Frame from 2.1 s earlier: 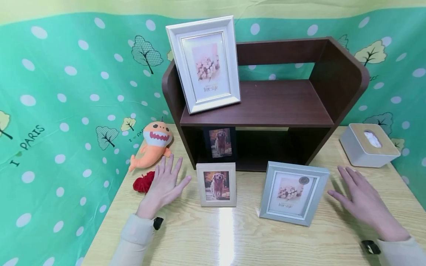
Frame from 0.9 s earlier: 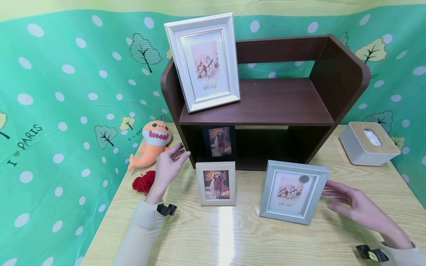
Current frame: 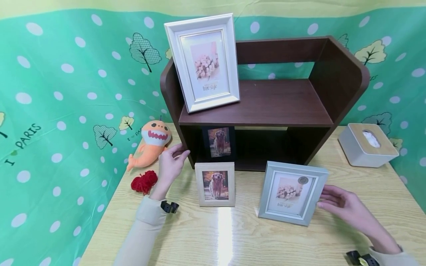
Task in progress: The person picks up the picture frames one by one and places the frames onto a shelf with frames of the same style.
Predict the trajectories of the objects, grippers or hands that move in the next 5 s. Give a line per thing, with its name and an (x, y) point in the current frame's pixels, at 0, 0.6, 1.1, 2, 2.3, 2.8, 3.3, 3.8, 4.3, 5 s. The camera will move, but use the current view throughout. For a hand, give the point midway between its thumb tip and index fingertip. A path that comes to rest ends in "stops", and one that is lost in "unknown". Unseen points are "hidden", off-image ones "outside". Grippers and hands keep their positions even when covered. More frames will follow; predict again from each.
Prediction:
large gray-blue picture frame with flower photo: (292, 193) (292, 193) (292, 193) (291, 193) (291, 193) (296, 189) (302, 184) (314, 165) (320, 144) (333, 89)
right hand: (319, 196) (315, 200) (314, 199) (312, 198) (314, 197) (322, 193) (332, 188) (350, 170) (360, 145) (375, 93)

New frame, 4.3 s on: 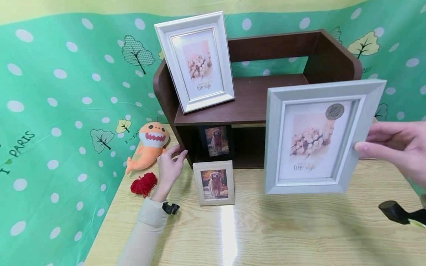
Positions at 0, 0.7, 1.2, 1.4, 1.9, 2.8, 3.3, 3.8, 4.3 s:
large gray-blue picture frame with flower photo: (315, 139) (327, 84) (313, 58) (305, 55) (294, 56) (285, 58) (280, 60) stops
right hand: (355, 139) (368, 86) (351, 64) (338, 63) (320, 63) (314, 60) (308, 60) stops

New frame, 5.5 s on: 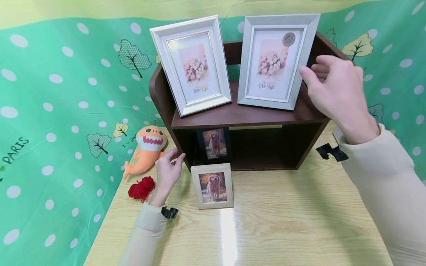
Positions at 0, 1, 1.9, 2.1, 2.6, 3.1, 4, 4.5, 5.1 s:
left hand: (181, 153) (180, 152) (180, 152) (180, 152) (180, 152) (180, 152) (179, 153) (178, 161) (184, 177)
right hand: (310, 59) (307, 97) (314, 133) (320, 140) (319, 144) (311, 144) (308, 144) stops

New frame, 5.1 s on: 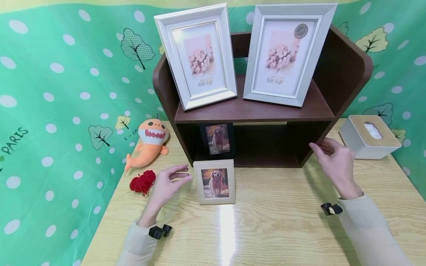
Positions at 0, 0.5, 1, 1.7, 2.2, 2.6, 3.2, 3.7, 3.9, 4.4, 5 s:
small beige picture frame with dog photo: (215, 182) (215, 182) (215, 182) (215, 182) (218, 181) (230, 175) (243, 161) (250, 156) (253, 155) (261, 149) (267, 144)
left hand: (186, 173) (194, 181) (197, 184) (197, 184) (201, 181) (211, 174) (225, 161) (232, 154) (234, 153) (242, 147) (249, 141)

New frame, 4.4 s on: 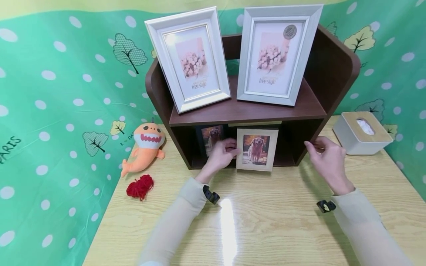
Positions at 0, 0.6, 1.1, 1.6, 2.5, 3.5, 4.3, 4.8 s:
small beige picture frame with dog photo: (256, 149) (262, 144) (264, 142) (263, 139) stops
left hand: (238, 148) (245, 141) (247, 139) (247, 135) (246, 133) (246, 132) stops

